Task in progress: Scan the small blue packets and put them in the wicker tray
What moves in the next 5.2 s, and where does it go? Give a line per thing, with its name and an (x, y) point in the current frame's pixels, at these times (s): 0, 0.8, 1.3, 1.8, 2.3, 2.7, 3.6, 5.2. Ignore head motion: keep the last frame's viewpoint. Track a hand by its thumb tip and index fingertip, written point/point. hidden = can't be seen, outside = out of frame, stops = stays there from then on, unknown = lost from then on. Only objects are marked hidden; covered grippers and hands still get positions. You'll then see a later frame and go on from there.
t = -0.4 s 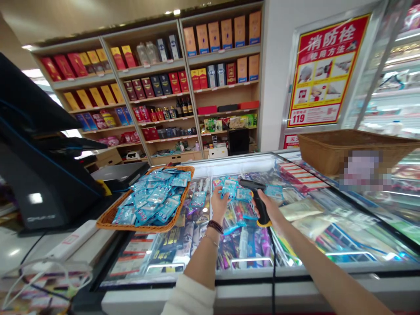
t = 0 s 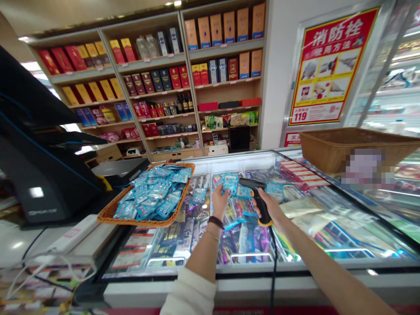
black and yellow barcode scanner: (257, 198) (258, 199) (255, 199) (246, 190) (238, 192) (259, 189) (273, 191) (264, 199)
small blue packet: (230, 184) (230, 183) (230, 183) (189, 171) (141, 186) hidden hidden hidden
small blue packet: (244, 192) (244, 192) (244, 192) hidden hidden hidden (240, 185) (227, 179)
left hand: (232, 186)/(227, 186) (232, 187)/(227, 187) (233, 185)/(227, 185) (190, 175)/(187, 174) (146, 191)/(139, 181) (159, 186)/(156, 177) (243, 189)/(236, 184) (231, 178)/(227, 181)
right hand: (252, 186)/(254, 197) (252, 189)/(253, 197) (251, 189)/(253, 200) (242, 180)/(245, 191) (231, 185)/(238, 191) (252, 181)/(259, 189) (269, 180)/(269, 191) (258, 190)/(262, 201)

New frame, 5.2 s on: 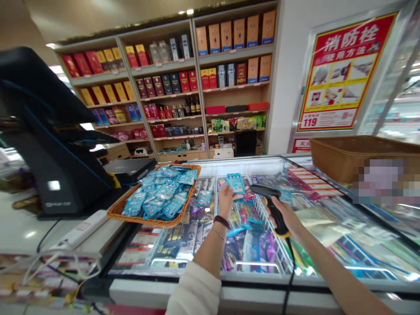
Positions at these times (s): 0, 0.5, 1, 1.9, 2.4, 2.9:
black and yellow barcode scanner: (272, 207) (261, 197) (262, 198) (331, 209) (322, 210) (283, 208)
small blue packet: (235, 183) (188, 170) (144, 182) hidden hidden hidden
small blue packet: (285, 198) (285, 198) (285, 198) (285, 198) (269, 185) (249, 182)
left hand: (238, 183)/(234, 185) (192, 170)/(192, 171) (152, 186)/(144, 178) (278, 196)/(270, 189) (263, 191)/(262, 189) (245, 183)/(242, 182)
right hand: (267, 196)/(270, 208) (256, 188)/(262, 197) (256, 188)/(259, 196) (333, 192)/(323, 205) (321, 193)/(315, 206) (278, 191)/(277, 206)

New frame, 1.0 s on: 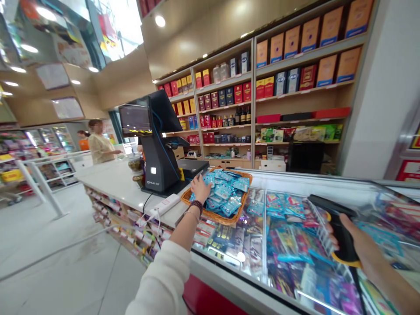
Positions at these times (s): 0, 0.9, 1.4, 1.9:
black and yellow barcode scanner: (339, 227) outside outside (377, 252)
small blue packet: (384, 240) (384, 240) (350, 214) (318, 203)
left hand: (209, 184)/(203, 175) (365, 234)/(350, 221) (336, 221)/(334, 218) (308, 204)/(303, 201)
right hand: (330, 212)/(332, 223) outside outside (370, 226)/(365, 246)

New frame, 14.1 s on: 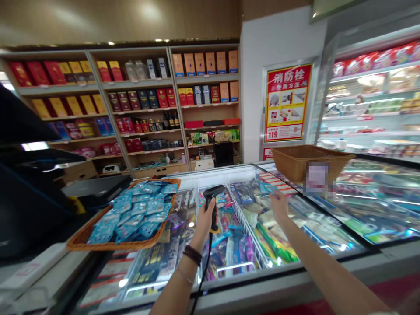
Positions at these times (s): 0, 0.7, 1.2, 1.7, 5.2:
black and yellow barcode scanner: (211, 202) (128, 215) (164, 213) (215, 212) (211, 213)
small blue packet: hidden (160, 204) (197, 198) (230, 193) (234, 196)
left hand: (217, 196)/(215, 208) (136, 206)/(136, 222) (170, 207)/(167, 220) (219, 207)/(216, 218) (215, 207)/(213, 218)
right hand: (268, 190)/(269, 191) (151, 211)/(163, 205) unknown

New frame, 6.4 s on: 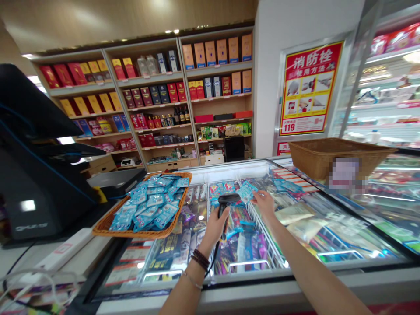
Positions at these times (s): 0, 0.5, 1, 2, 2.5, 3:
black and yellow barcode scanner: (225, 208) (229, 210) (217, 206) (145, 212) (154, 214) (217, 206)
small blue packet: hidden hidden hidden (171, 212) (191, 195) hidden
left hand: (231, 205)/(226, 215) (235, 208)/(230, 217) (223, 200)/(220, 211) (149, 204)/(152, 215) (158, 206)/(161, 218) (222, 198)/(219, 210)

